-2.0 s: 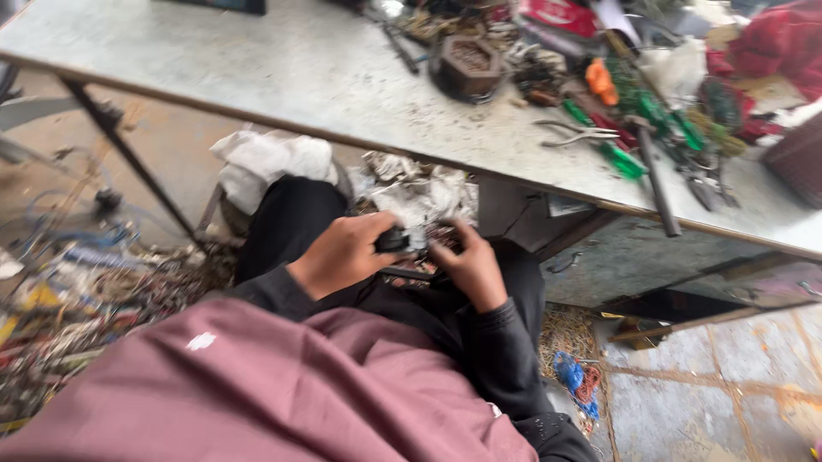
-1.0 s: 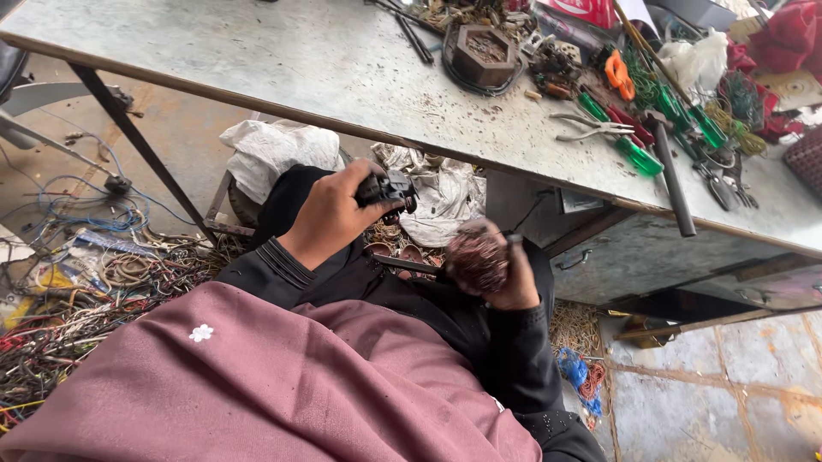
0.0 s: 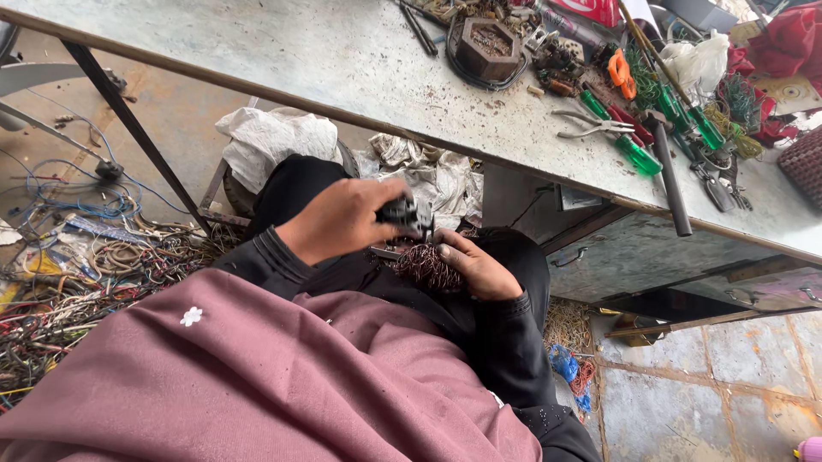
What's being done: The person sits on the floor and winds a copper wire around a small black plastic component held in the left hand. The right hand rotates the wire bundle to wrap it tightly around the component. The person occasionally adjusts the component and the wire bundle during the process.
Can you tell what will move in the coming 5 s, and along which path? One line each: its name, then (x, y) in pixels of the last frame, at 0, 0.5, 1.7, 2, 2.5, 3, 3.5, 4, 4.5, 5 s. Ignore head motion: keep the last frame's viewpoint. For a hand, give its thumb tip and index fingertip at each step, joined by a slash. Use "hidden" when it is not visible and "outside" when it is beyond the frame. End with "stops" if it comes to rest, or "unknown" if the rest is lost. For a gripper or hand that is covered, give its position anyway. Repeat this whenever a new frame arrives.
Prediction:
black plastic component: (406, 214) (400, 203) (378, 209) (382, 170) (378, 223) (359, 167) (361, 163) (373, 163) (405, 229) (424, 267)
copper wire bundle: (428, 266) (415, 260) (419, 280) (410, 284) (453, 268) (480, 245) (411, 300) (474, 248) (484, 223) (432, 241)
left hand: (407, 235)/(403, 201) (413, 214)/(397, 185) (385, 223)/(385, 194) (389, 174)/(382, 159) (381, 231)/(383, 209) (354, 154)/(370, 144) (370, 177)/(357, 146) (379, 177)/(364, 146) (396, 242)/(408, 217) (416, 269)/(423, 266)
right hand: (439, 251)/(424, 237) (423, 268)/(409, 236) (432, 285)/(404, 259) (420, 293)/(396, 263) (482, 270)/(437, 246) (512, 240)/(456, 236) (431, 307)/(400, 274) (505, 244)/(464, 222) (511, 209)/(482, 207) (444, 220)/(427, 222)

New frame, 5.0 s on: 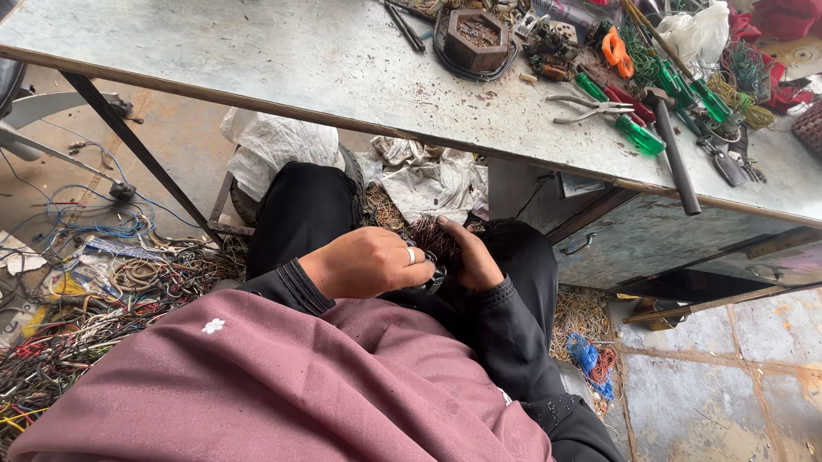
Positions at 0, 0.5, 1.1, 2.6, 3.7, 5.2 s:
black plastic component: (425, 269) (416, 236) (404, 221) (404, 236) (441, 223) (443, 228)
copper wire bundle: (435, 241) (451, 227) (455, 217) (423, 276) (444, 262) (449, 275)
left hand: (417, 272)/(423, 268) (414, 250)/(415, 220) (410, 231)/(401, 206) (401, 217)/(406, 218) (92, 435)/(131, 378) (359, 266)/(474, 164)
right hand: (446, 220)/(430, 223) (472, 210)/(448, 206) (468, 211)/(460, 199) (436, 278)/(413, 245) (465, 266)/(445, 232) (466, 285)/(442, 243)

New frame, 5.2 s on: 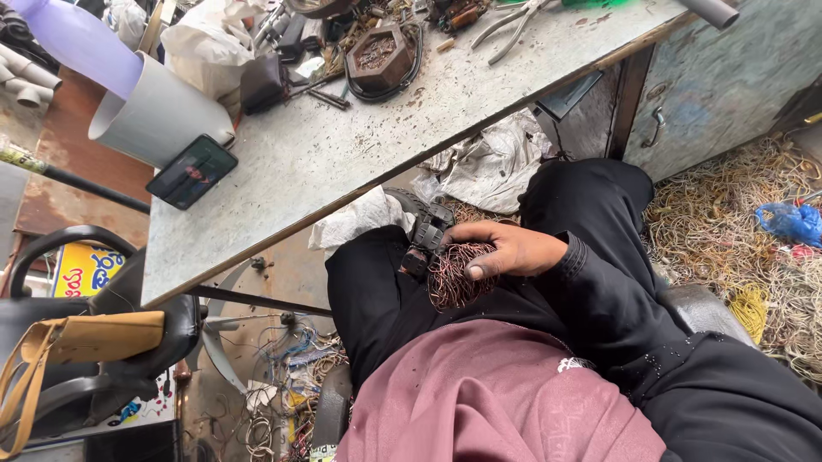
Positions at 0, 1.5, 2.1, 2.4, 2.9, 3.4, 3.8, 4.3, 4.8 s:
black plastic component: (425, 239) (411, 259) (361, 262) (349, 255) (302, 248) (342, 259) (366, 271) (400, 285) (343, 239)
copper wire bundle: (459, 275) (454, 279) (457, 253) (463, 240) (449, 259) (479, 191) (482, 181) (460, 198) (425, 256)
left hand: (309, 346)/(306, 231) (394, 241)/(414, 241) (347, 248)/(365, 235) (358, 248)/(338, 236) (312, 238)/(285, 239) (360, 263)/(329, 247) (385, 276)/(359, 257) (413, 300)/(392, 270) (353, 235)/(333, 222)
right hand: (471, 277)/(442, 247) (462, 276)/(441, 259) (468, 227)/(440, 241) (465, 216)/(444, 225) (444, 244)/(428, 241) (495, 157)/(457, 175) (495, 155)/(468, 171) (456, 198)/(465, 178) (431, 261)/(421, 237)

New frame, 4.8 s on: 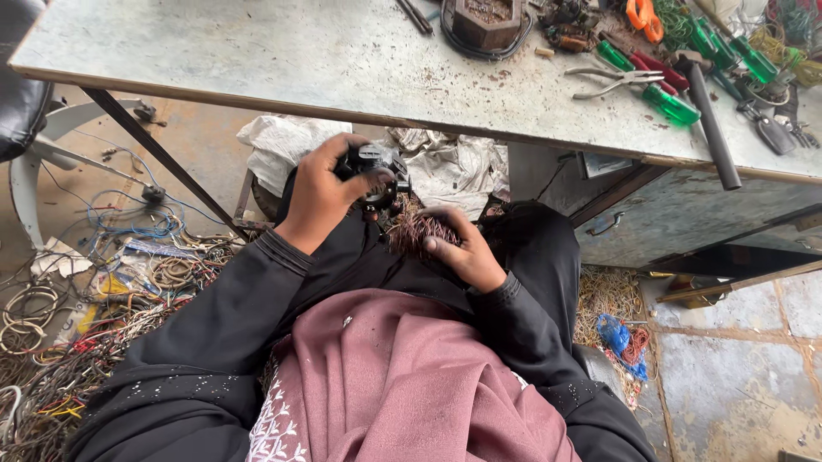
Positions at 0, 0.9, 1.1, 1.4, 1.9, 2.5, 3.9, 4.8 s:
black plastic component: (374, 175) (387, 206) (379, 213) (377, 215) (356, 187) (379, 200) (423, 233) (355, 184)
copper wire bundle: (420, 235) (448, 225) (466, 211) (462, 217) (438, 275) (465, 206) (500, 195) (490, 232)
left hand: (392, 178)/(372, 150) (380, 173)/(381, 182) (391, 198)/(391, 191) (388, 198)/(385, 190) (368, 176)/(358, 161) (389, 198)/(369, 181) (418, 250)/(419, 213) (344, 166)/(342, 166)
right hand: (426, 243)/(424, 215) (431, 231)/(447, 207) (457, 215)/(473, 195) (469, 212)/(468, 196) (448, 269)/(427, 248) (496, 206)/(464, 196) (504, 198)/(518, 179) (514, 235)/(494, 199)

